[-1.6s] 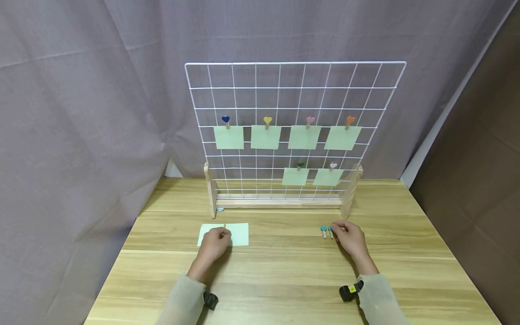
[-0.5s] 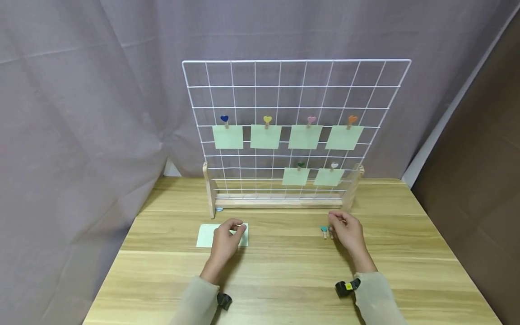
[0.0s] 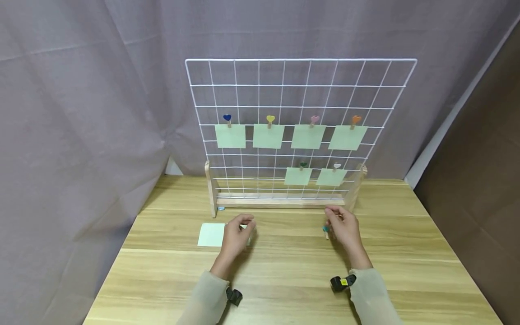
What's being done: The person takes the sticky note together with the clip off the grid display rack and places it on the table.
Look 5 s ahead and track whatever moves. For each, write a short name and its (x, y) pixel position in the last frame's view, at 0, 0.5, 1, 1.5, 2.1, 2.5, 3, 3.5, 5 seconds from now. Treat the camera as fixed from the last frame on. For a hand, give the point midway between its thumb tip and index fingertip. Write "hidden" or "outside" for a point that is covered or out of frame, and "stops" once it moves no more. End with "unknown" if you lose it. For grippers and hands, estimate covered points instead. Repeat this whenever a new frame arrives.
left hand: (263, 219) (269, 214) (274, 206) (277, 203) (278, 199) (279, 194) (281, 190) (286, 186) (296, 182)
right hand: (333, 208) (332, 198) (329, 192) (327, 186) (323, 178) (320, 171) (321, 168) (320, 164) (312, 164)

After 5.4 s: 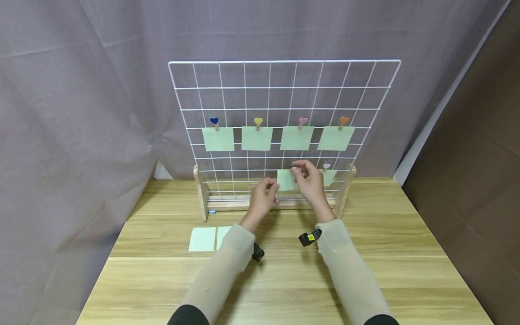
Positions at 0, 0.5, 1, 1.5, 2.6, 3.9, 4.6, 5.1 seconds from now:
pale green sticky note: (288, 181) (283, 185) (279, 187) (277, 186) (267, 192) (259, 208) (257, 215) (258, 221)
dark green heart clip: (293, 167) (295, 170) (298, 174) (300, 176) (310, 184) (316, 196) (319, 202) (322, 209)
left hand: (287, 184) (282, 187) (277, 190) (275, 191) (265, 198) (258, 213) (257, 220) (257, 225)
right hand: (301, 166) (305, 168) (307, 169) (309, 172) (319, 180) (324, 193) (326, 201) (330, 207)

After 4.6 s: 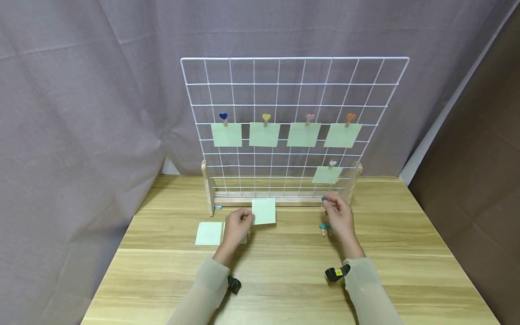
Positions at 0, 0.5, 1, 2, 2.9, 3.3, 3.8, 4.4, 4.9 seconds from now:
pale green sticky note: (263, 211) (263, 217) (262, 223) (263, 231) (264, 230) (264, 229) (265, 229) (269, 228) (269, 228)
dark green heart clip: (324, 200) (328, 206) (332, 212) (336, 219) (339, 226) stops
left hand: (263, 216) (262, 221) (261, 225) (261, 228) (262, 231) (262, 231) (263, 231) (266, 228) (273, 222)
right hand: (332, 198) (335, 204) (339, 210) (344, 217) (346, 220) (345, 224) (345, 224) (347, 221) (349, 216)

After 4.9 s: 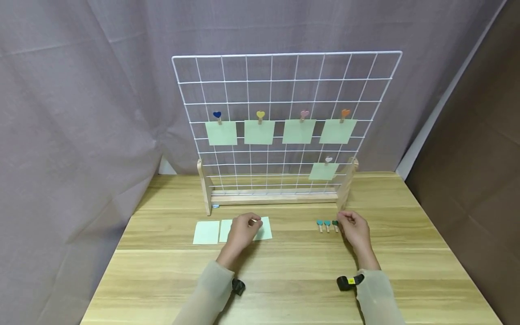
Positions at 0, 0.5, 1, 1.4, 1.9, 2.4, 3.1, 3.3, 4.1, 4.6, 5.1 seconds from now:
left hand: (270, 219) (277, 213) (282, 203) (287, 197) (296, 192) (302, 188) (313, 181) (315, 178) (319, 174) stops
right hand: (346, 212) (346, 201) (347, 185) (345, 175) (346, 165) (342, 160) (341, 158) (339, 157) stops

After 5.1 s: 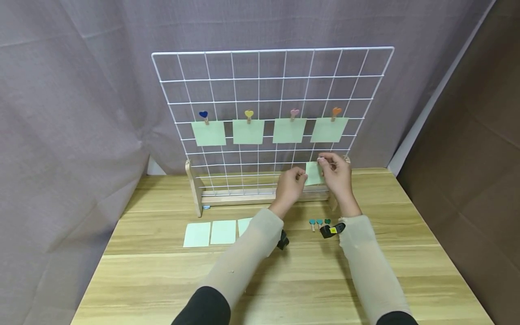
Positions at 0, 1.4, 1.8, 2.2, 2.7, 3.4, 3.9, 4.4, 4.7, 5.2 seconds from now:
pale green sticky note: (314, 173) (300, 186) (295, 191) (292, 198) (287, 205) (283, 216) (282, 221) (282, 224) stops
white heart clip: (320, 160) (318, 166) (315, 174) (310, 183) (306, 193) (303, 206) (302, 211) (303, 217) stops
left hand: (314, 174) (297, 188) (293, 193) (290, 200) (285, 208) (282, 218) (281, 221) stops
right hand: (328, 157) (326, 163) (324, 171) (320, 181) (315, 189) (312, 201) (311, 206) (311, 211) (310, 214) (310, 216)

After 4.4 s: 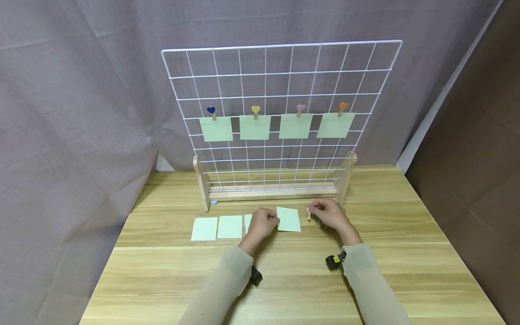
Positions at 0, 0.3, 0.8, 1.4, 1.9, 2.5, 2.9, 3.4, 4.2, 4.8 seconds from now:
left hand: (287, 219) (286, 217) (285, 218) (285, 220) (283, 219) (261, 210) (245, 206) (231, 190) (219, 174) (216, 165)
right hand: (317, 207) (316, 210) (316, 211) (315, 213) (314, 208) (319, 193) (304, 192) (276, 184) (253, 171) (243, 158)

